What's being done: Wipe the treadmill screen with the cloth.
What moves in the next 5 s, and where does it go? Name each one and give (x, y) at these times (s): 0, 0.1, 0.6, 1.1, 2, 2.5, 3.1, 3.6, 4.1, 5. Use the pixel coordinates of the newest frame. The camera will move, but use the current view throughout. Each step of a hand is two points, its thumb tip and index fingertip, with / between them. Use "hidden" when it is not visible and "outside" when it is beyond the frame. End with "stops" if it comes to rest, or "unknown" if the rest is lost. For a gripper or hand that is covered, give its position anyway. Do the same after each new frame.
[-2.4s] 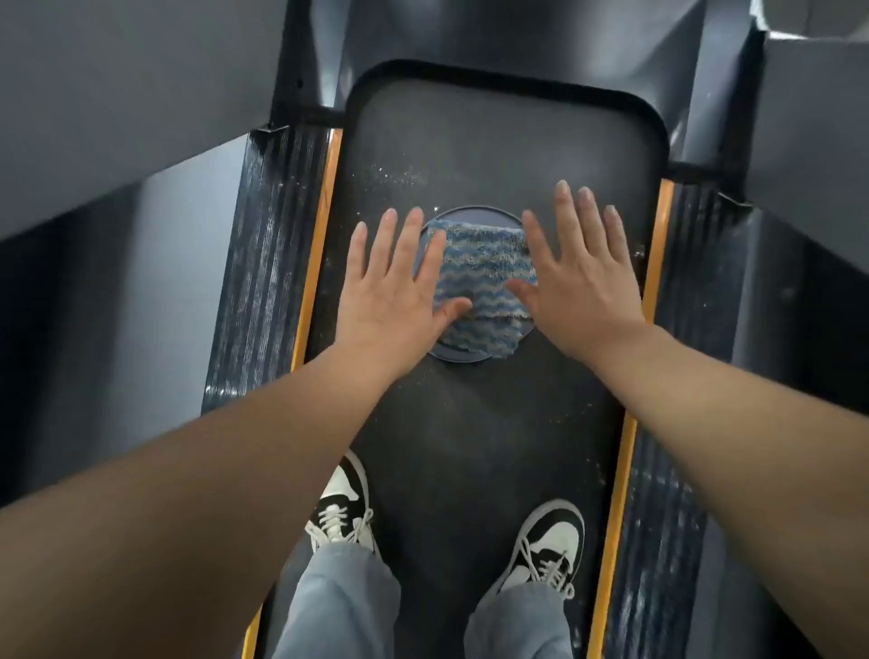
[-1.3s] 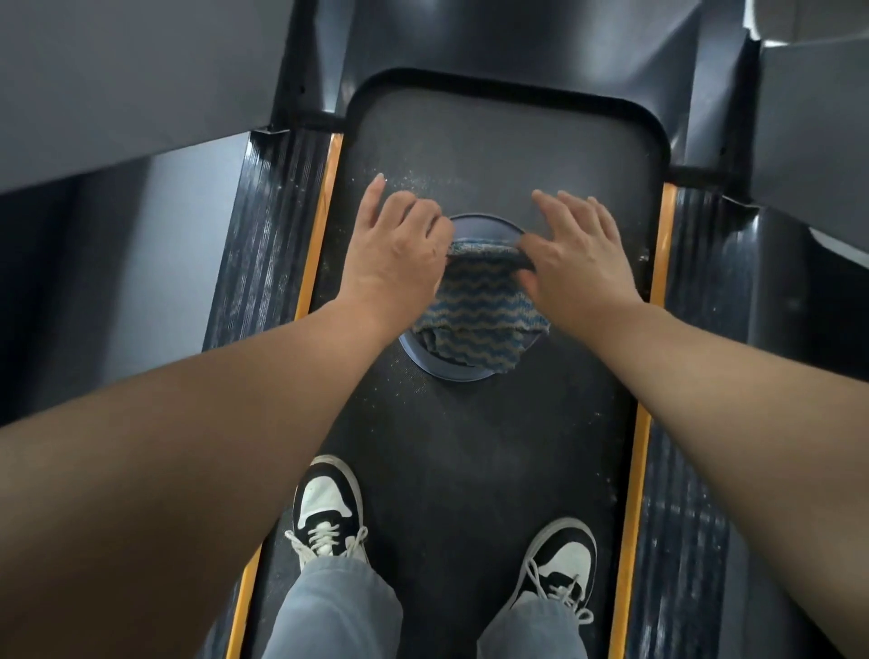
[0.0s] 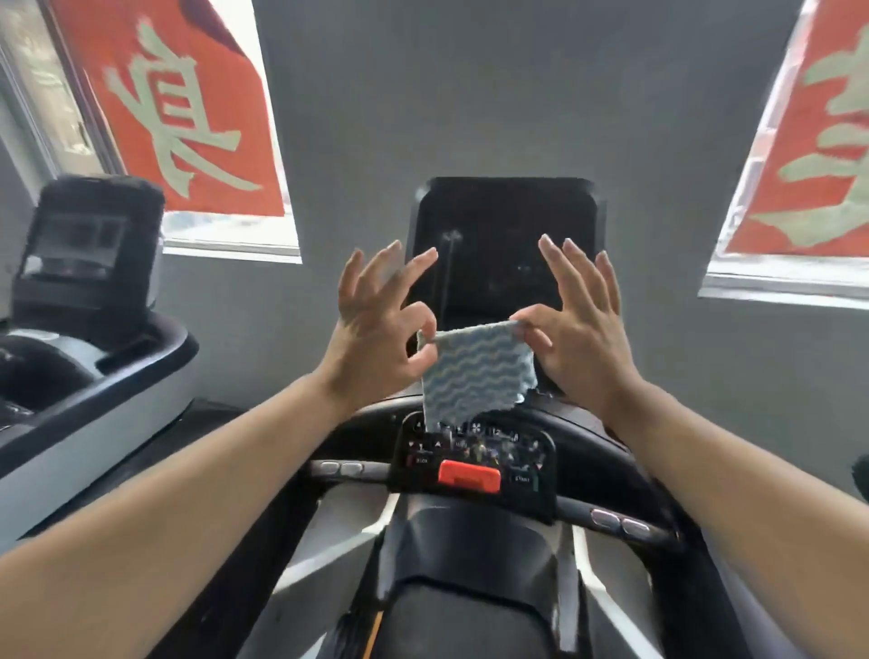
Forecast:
blue zigzag-patterned cloth: (477, 372) (492, 358) (481, 327) (539, 290) (562, 251) (561, 254) (559, 268) (557, 267) (558, 266) (550, 314)
left hand: (432, 343)/(423, 344) (439, 332)/(430, 333) (463, 314)/(453, 316) (515, 280)/(513, 282) (545, 236)/(537, 238) (526, 233)/(516, 214) (537, 209)/(542, 182) (536, 206)/(544, 184) (536, 205)/(543, 184) (539, 276)/(542, 255)
right hand: (518, 326)/(520, 326) (524, 309)/(525, 307) (529, 313)/(530, 310) (578, 278)/(582, 270) (579, 225)/(585, 219) (540, 250)/(562, 233) (539, 265)/(562, 246) (540, 264)/(562, 247) (541, 261)/(565, 243) (540, 313)/(564, 295)

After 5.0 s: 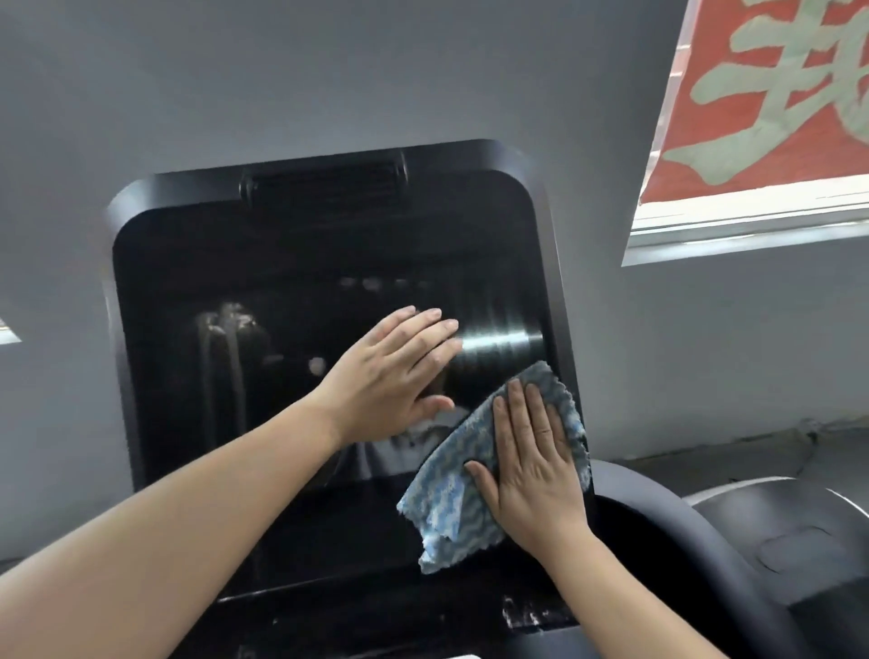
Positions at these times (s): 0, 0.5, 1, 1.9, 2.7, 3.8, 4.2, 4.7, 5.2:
blue zigzag-patterned cloth: (497, 469) (481, 427) (475, 397) (433, 356) (407, 460) (391, 494) (363, 378) (324, 343) (262, 349)
left hand: (453, 389)/(447, 331) (393, 280)/(394, 225) (386, 222)/(416, 184) (385, 220)/(400, 157) (382, 208)/(392, 151) (376, 198)/(388, 153) (376, 199)/(389, 155) (332, 207)/(338, 148) (182, 235)/(159, 172)
right hand: (472, 457)/(509, 398) (449, 421)/(489, 361) (446, 386)/(485, 327) (402, 338)/(434, 271) (377, 456)/(406, 379) (362, 506)/(387, 426) (336, 373)/(377, 307) (290, 330)/(328, 263) (224, 340)/(255, 270)

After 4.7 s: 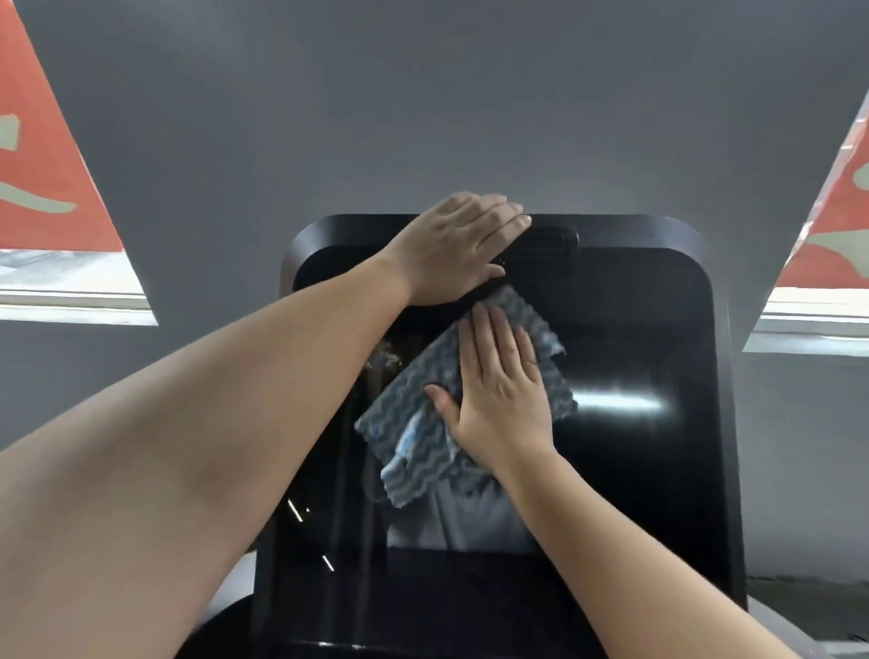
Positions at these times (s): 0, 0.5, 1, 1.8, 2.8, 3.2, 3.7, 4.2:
blue zigzag-patterned cloth: (464, 397) (403, 391) (380, 420) (336, 508) (337, 404) (341, 434) (333, 455) (342, 438)
left hand: (496, 265)/(514, 211) (356, 272)/(349, 214) (352, 271)/(347, 221) (345, 265)/(348, 223) (341, 261)/(347, 220) (342, 264)/(345, 221) (346, 269)/(346, 224) (346, 272)/(346, 224)
right hand: (434, 378)/(480, 317) (372, 376)/(409, 313) (345, 408)/(368, 337) (309, 505)/(323, 432) (297, 396)/(325, 332) (311, 430)/(324, 360) (305, 453)/(317, 379) (310, 442)/(320, 366)

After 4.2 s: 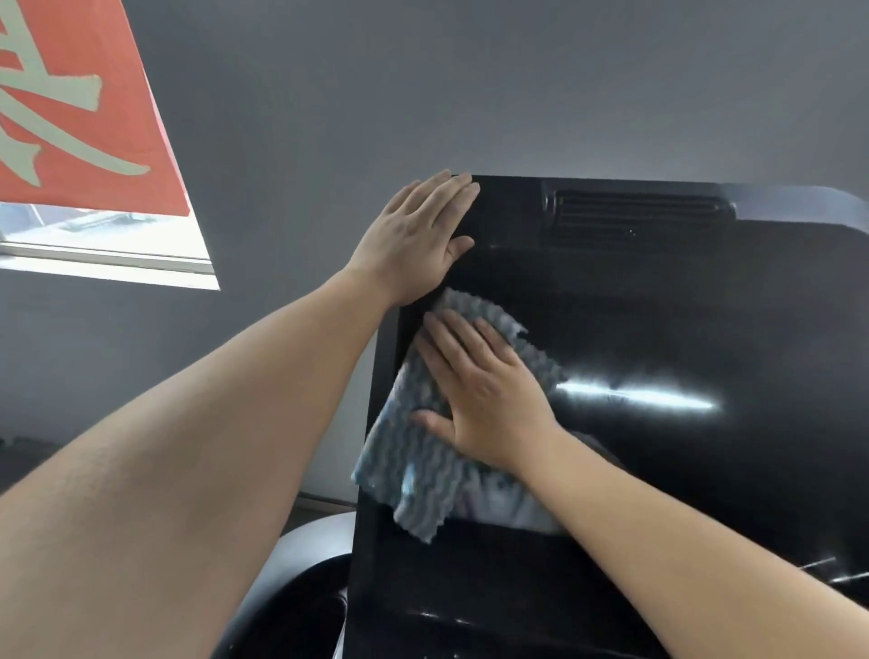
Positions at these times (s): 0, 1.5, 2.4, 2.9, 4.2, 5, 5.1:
blue zigzag-patterned cloth: (451, 410) (450, 533) (443, 547) (767, 626) (815, 648) (798, 622) (785, 653)
left hand: (464, 236)/(464, 186) (462, 615)/(450, 518) (449, 625)/(486, 541) outside/(801, 611) outside outside/(842, 614) outside
right hand: (418, 412)/(429, 335) (831, 559)/(846, 476) (800, 546)/(810, 452) (805, 536)/(807, 450) (811, 520)/(805, 448) (859, 483)/(819, 409) (862, 485)/(822, 409)

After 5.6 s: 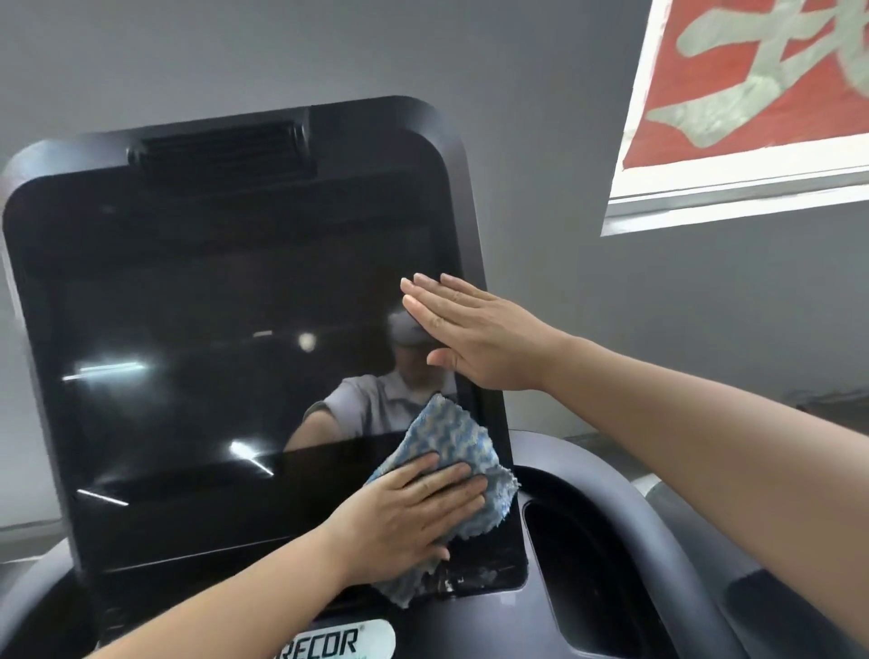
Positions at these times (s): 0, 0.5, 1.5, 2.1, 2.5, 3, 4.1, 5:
blue zigzag-patterned cloth: (440, 489) (437, 486) (429, 510) (463, 575) (446, 561) (392, 589) (199, 625) (135, 656)
left hand: (442, 547)/(471, 485) (440, 544)/(474, 480) (323, 582)/(346, 526) (252, 628)/(264, 554) (188, 563)/(187, 498) (130, 442)/(117, 374) (141, 438)/(127, 375) (140, 438)/(126, 375)
right hand: (428, 346)/(409, 291) (422, 350)/(411, 292) (473, 551)/(454, 504) (502, 637)/(522, 592) (463, 634)/(445, 566) outside/(344, 602) outside/(159, 633) outside

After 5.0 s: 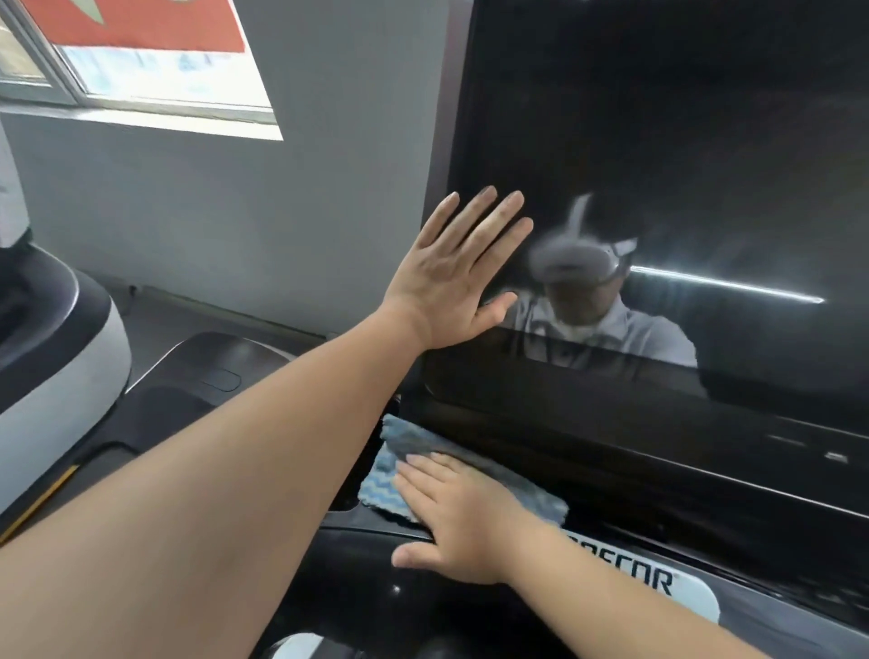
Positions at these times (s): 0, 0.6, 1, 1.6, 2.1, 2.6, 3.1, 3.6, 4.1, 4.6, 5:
blue zigzag-patterned cloth: (455, 482) (445, 478) (500, 502) (537, 523) (458, 501) (538, 516) (588, 550) (662, 593) (758, 636) (781, 652) (722, 615)
left hand: (508, 287)/(518, 215) (509, 287)/(517, 215) (509, 287)/(519, 215) (510, 286)/(518, 213) (509, 286)/(521, 213) (509, 288)/(520, 214) (508, 292)/(518, 218) (512, 513)/(519, 445) (550, 590)/(540, 522) (561, 584)/(542, 523) (682, 605)/(623, 572)
right hand: (394, 557)/(399, 461) (375, 541)/(397, 461) (458, 532)/(492, 501) (498, 575)/(496, 483) (390, 550)/(394, 458) (463, 560)/(471, 466) (521, 572)/(536, 491) (570, 613)/(588, 512) (697, 650)/(695, 547) (709, 646)/(696, 567) (764, 629)/(780, 597)

